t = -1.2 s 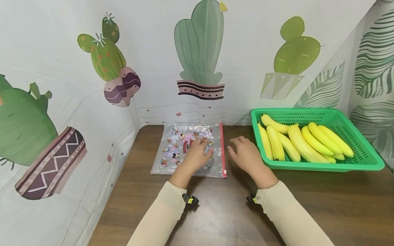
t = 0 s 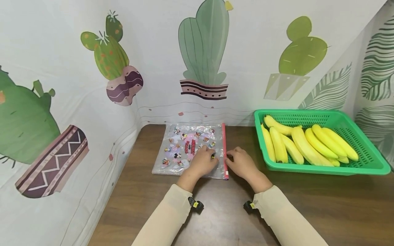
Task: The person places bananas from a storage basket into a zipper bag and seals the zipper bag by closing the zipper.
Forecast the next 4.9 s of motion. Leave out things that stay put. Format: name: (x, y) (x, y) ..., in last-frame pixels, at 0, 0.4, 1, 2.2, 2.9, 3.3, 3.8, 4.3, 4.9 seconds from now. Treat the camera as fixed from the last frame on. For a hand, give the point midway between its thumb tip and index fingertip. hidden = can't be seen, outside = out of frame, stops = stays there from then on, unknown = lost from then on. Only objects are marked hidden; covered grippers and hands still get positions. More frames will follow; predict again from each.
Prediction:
left hand: (218, 155) (218, 155) (221, 154) (215, 149) (217, 144) (208, 138) (204, 141) (201, 136) (205, 136)
right hand: (228, 157) (227, 157) (226, 159) (223, 148) (228, 146) (229, 149) (229, 154) stops

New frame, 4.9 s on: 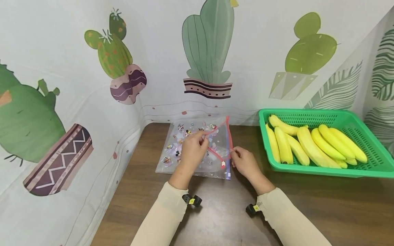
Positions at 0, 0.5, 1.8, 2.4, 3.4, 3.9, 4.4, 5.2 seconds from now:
yellow banana: (284, 145) (284, 145) (284, 145) (284, 145) (282, 143) (282, 143) (282, 140) (277, 133)
right hand: (232, 154) (232, 145) (263, 134) (280, 136) (287, 145) (288, 143) (287, 141) (281, 132)

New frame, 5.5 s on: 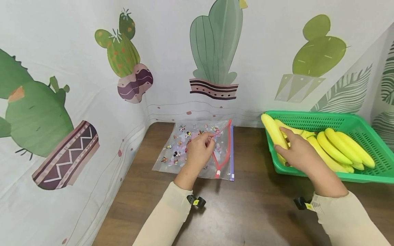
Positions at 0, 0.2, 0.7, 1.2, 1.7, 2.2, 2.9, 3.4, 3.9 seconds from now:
yellow banana: (276, 135) (271, 136) (262, 138) (253, 141) (246, 147) (239, 149) (232, 150) (228, 149) (222, 150)
left hand: (215, 138) (215, 138) (215, 138) (216, 138) (216, 138) (217, 139) (219, 140) (220, 141) (222, 141)
right hand: (279, 136) (275, 138) (268, 141) (259, 145) (252, 149) (244, 151) (236, 153) (231, 151) (227, 150)

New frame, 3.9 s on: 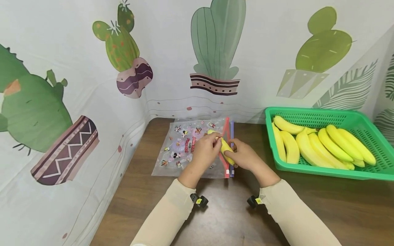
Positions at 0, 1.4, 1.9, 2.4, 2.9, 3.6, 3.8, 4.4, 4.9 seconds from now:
yellow banana: (223, 146) (214, 149) (211, 147) stops
right hand: (228, 147) (223, 148) (223, 152) (225, 148) (235, 143) (254, 134) (259, 134) (279, 132) (289, 138)

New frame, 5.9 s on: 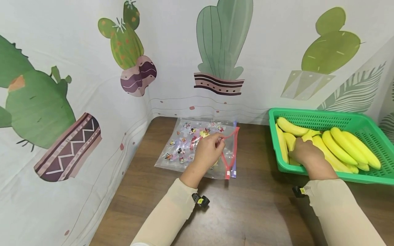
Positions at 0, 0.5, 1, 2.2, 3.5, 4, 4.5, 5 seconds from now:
yellow banana: (293, 146) (293, 146) (293, 146) (300, 141) (299, 133) (292, 132) (284, 134) (275, 137)

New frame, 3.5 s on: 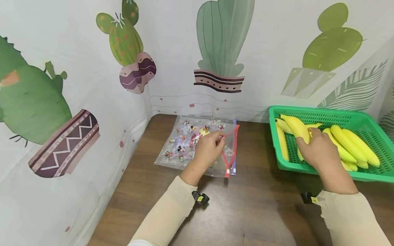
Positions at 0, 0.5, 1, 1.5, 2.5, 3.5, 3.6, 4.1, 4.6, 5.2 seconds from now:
yellow banana: (299, 131) (292, 130) (284, 132) (275, 135) (253, 144) (240, 147) (239, 147) (233, 145) (229, 144) (220, 149)
right hand: (309, 132) (299, 130) (291, 132) (282, 135) (260, 145) (246, 148) (245, 148) (238, 145) (233, 144) (227, 148)

